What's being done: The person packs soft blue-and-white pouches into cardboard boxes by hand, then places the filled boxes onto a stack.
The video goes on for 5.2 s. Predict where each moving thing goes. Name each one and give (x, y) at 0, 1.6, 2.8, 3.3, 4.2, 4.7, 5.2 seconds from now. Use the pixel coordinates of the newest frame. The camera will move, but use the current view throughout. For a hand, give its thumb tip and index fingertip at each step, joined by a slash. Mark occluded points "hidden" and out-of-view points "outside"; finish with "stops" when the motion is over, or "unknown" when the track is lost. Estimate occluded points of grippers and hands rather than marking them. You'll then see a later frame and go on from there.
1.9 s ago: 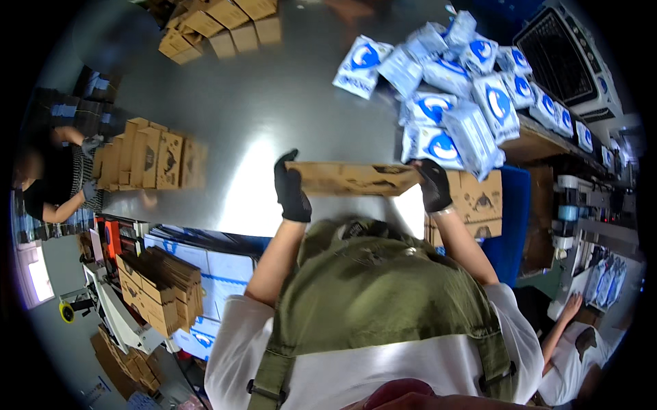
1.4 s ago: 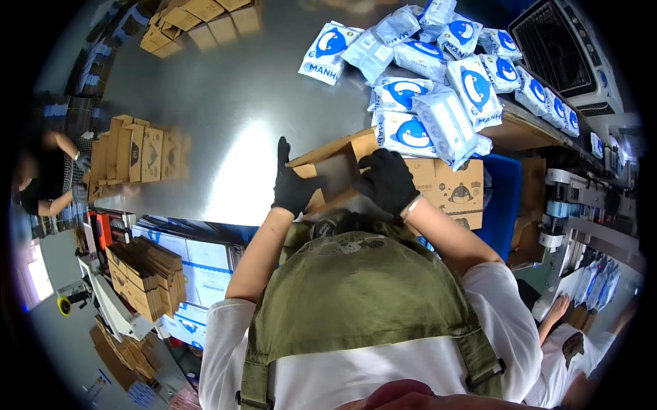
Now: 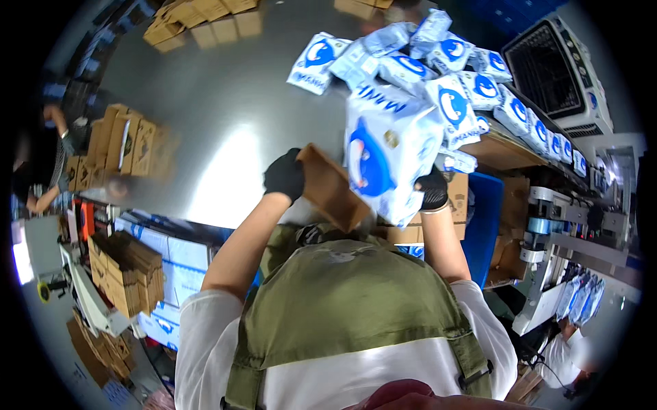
brown printed cardboard box: (331, 190) (151, 144) stops
brown printed cardboard box: (447, 210) (418, 192) (395, 205) (401, 205) (417, 212) (346, 202) (202, 153)
blue-and-white soft pouch: hidden (395, 129) (395, 129) (383, 123) (418, 212) (342, 199) (194, 148)
blue-and-white soft pouch: hidden (323, 188) (323, 188) (323, 188) (335, 184) (318, 126) (311, 121)
blue-and-white soft pouch: hidden (270, 167) (270, 167) (270, 167) (270, 167) (228, 119) (234, 111)
blue-and-white soft pouch: hidden (320, 131) (320, 131) (320, 131) (320, 131) (333, 97) (340, 93)
left hand: (300, 163)/(300, 154) (383, 191)/(383, 174) (377, 184)/(382, 175) (373, 183)/(377, 159) (354, 220)/(347, 186) (276, 123)/(282, 101) (212, 181)/(196, 154)
right hand: (412, 187)/(395, 139) (486, 195)/(484, 182) (412, 186)/(411, 175) (385, 132)/(385, 100) (432, 206)/(439, 180) (360, 208)/(365, 178) (211, 172)/(210, 161)

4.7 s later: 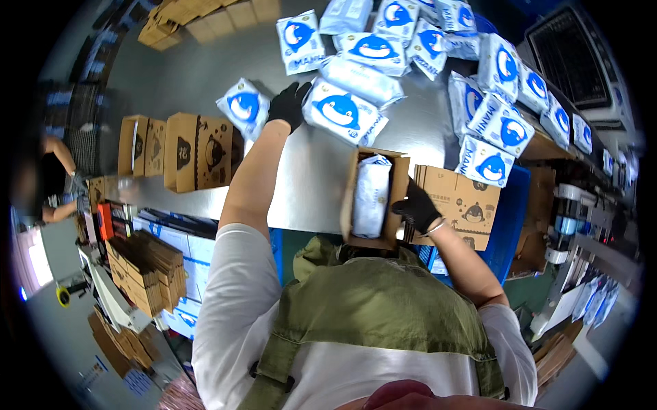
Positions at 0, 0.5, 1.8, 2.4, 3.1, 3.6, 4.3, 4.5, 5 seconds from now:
brown printed cardboard box: (375, 198) (216, 146) (202, 146) stops
brown printed cardboard box: (457, 208) (457, 208) (346, 193) (351, 177) (335, 197) (338, 175) (328, 178) (327, 180) (335, 177)
blue-and-white soft pouch: (371, 195) (207, 141) (193, 146) stops
blue-and-white soft pouch: (344, 113) (337, 109) (337, 109) (337, 109) (326, 110) (338, 194) (328, 178) (327, 187) (343, 179)
left hand: (298, 109)/(303, 86) (229, 176)/(211, 148) (335, 192)/(301, 152) (325, 186)/(329, 173) (295, 174)/(293, 164) (305, 181)/(298, 161) (319, 179)/(317, 164) (291, 189)/(299, 172) (318, 174)/(315, 170)
right hand: (390, 204)/(396, 171) (228, 166)/(227, 153) (381, 194)/(383, 176) (393, 139)/(383, 115) (330, 123)/(333, 75) (326, 197)/(318, 170) (361, 169)/(365, 149) (364, 172)/(366, 155) (388, 164)/(382, 146)

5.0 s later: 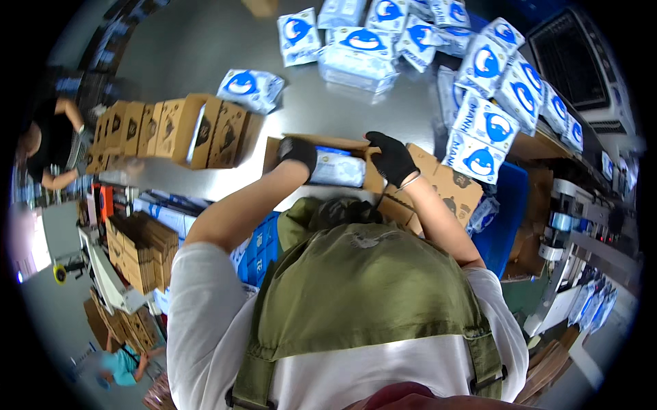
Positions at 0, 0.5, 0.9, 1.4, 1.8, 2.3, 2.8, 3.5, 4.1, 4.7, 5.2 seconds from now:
brown printed cardboard box: (210, 131) (210, 131) (210, 131) (210, 131) (210, 131) (210, 131) (210, 131) (210, 131) (210, 131) (154, 118) hidden
brown printed cardboard box: (326, 164) (273, 154) (241, 145) (241, 145) (241, 145) (241, 145) (241, 145) (241, 145) (240, 152) (179, 121) (156, 120)
brown printed cardboard box: (441, 192) (441, 192) (432, 200) (439, 190) (347, 150) (332, 120) (336, 164) (342, 170) (305, 170) (203, 128) (179, 126)
blue-and-white soft pouch: (335, 167) (268, 154) (242, 142) (242, 142) (242, 142) (242, 142) (242, 142) (242, 142) (241, 146) hidden hidden
blue-and-white soft pouch: (357, 70) (357, 70) (357, 70) (357, 70) (357, 70) (357, 70) (357, 70) (344, 157) (311, 169) hidden hidden
left hand: (310, 162)/(308, 158) (265, 178)/(264, 174) (363, 157)/(368, 131) (397, 134)/(391, 131) (334, 164)/(312, 118) (352, 157)/(348, 131) (312, 146)/(310, 132) (321, 138)/(317, 126) (258, 166)/(251, 166) (186, 125)/(177, 120) (364, 129)/(362, 119)
right hand: (375, 150)/(370, 134) (469, 143)/(468, 134) (478, 204)/(479, 203) (475, 185)/(474, 187) (382, 147)/(386, 135) (407, 115)/(404, 104) (338, 119)/(338, 95) (351, 179)/(370, 130) (319, 182)/(326, 145) (238, 160)/(239, 141) (467, 189)/(474, 197)

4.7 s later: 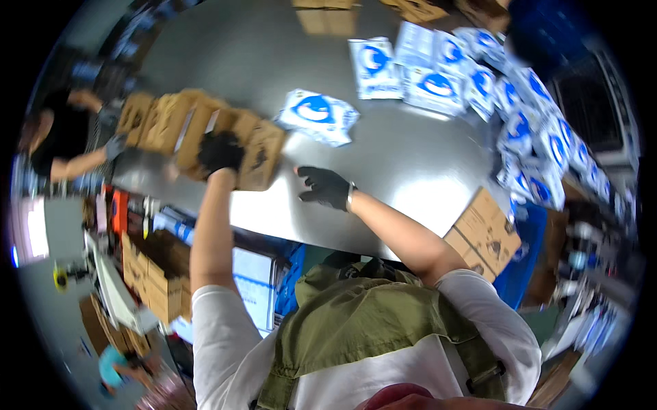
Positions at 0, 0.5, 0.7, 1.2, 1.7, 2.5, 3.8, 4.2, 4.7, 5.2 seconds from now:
brown printed cardboard box: (228, 141) (201, 137) (201, 137) (201, 137) (201, 137) (201, 137) (201, 137) hidden hidden hidden
brown printed cardboard box: (257, 154) (227, 147) (227, 147) (227, 147) (227, 147) (227, 147) (227, 147) hidden hidden hidden
brown printed cardboard box: (483, 236) (473, 234) (482, 238) (504, 234) (472, 226) (419, 217) (392, 202) (243, 159) (248, 168) (248, 168)
brown printed cardboard box: hidden hidden hidden (458, 235) (458, 235) (458, 235) (458, 235) (457, 233) (439, 231) (406, 207)
blue-and-white soft pouch: hidden hidden hidden (459, 155) (459, 155) (459, 155) (385, 191) hidden hidden hidden
left hand: (234, 147)/(223, 139) (424, 171)/(419, 160) (459, 199)/(447, 186) (420, 183)/(419, 162) (427, 208)/(408, 164) (376, 189)/(377, 182) (375, 218)/(374, 207) (232, 158)/(221, 155) (463, 202)/(447, 197) (438, 221)/(436, 182)
right hand: (304, 197)/(301, 174) (501, 227)/(505, 234) (502, 229)/(502, 228) (506, 209)/(503, 198) (458, 234)/(459, 229) (425, 208)/(423, 196) (464, 207)/(461, 192) (498, 226)/(506, 225) (501, 230)/(504, 233) (477, 231)/(480, 221)

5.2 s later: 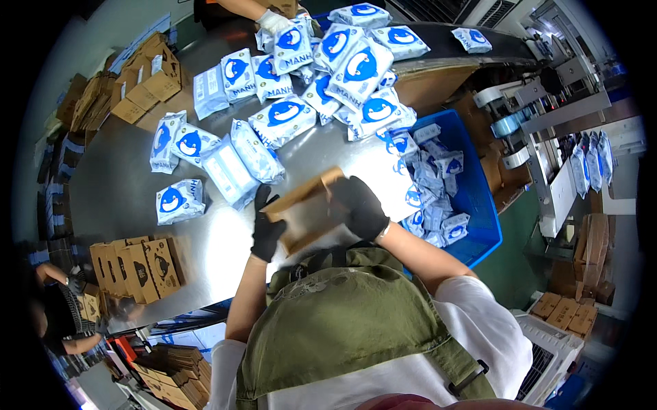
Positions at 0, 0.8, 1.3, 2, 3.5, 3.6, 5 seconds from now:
brown printed cardboard box: (306, 210) (315, 213) (321, 226) (319, 216) (128, 265) (127, 272) (125, 278)
bundle of flattened cardboard boxes: (169, 377) (169, 377) (169, 377) (169, 377) (169, 379) (171, 381) (374, 188)
blue-and-white soft pouch: (360, 72) (360, 72) (355, 67) (281, 225) (120, 288) (119, 294) (122, 281)
left hand: (291, 218)/(270, 188) (288, 214)/(289, 210) (282, 207)/(279, 200) (292, 197)/(291, 197) (197, 406)/(200, 398) (194, 405)/(198, 396) (333, 176)/(340, 161)
right hand: (335, 199)/(334, 188) (320, 197)/(320, 188) (359, 85)/(373, 79) (334, 219)/(335, 161) (122, 266)/(124, 255) (118, 268)/(120, 257) (378, 236)/(373, 230)

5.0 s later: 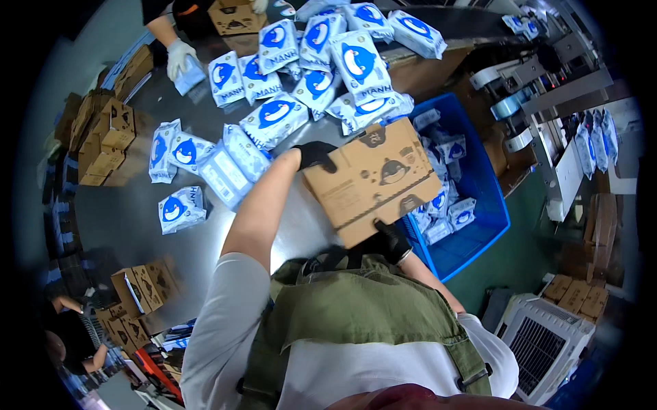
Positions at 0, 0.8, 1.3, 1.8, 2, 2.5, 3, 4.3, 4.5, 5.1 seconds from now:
brown printed cardboard box: hidden (286, 199) (258, 211) (265, 223) (264, 244) (276, 231) (268, 229) (153, 285) stops
bundle of flattened cardboard boxes: (373, 181) (361, 183) (361, 183) (361, 183) (361, 183) (361, 183) (361, 183) (359, 183) (348, 188) (303, 206)
blue-and-white soft pouch: (246, 151) (246, 151) (246, 151) (246, 151) (246, 151) (253, 157) (232, 260) (149, 292) (143, 294) (143, 294)
left hand: (330, 173)/(337, 157) (214, 227)/(204, 214) (214, 249)/(195, 241) (245, 253)/(243, 243) (205, 255)/(199, 247) (212, 245)/(208, 239) (215, 249)/(211, 241) (348, 205)/(342, 190) (356, 203)/(337, 182) (325, 159)/(305, 151)
right hand: (382, 229)/(377, 224) (300, 161)/(300, 155) (236, 217)/(237, 212) (245, 224)/(242, 212) (236, 245)/(237, 230) (264, 163)/(262, 124) (262, 261)/(241, 248) (395, 139)/(407, 131) (387, 139)/(391, 131) (241, 197)/(230, 179)

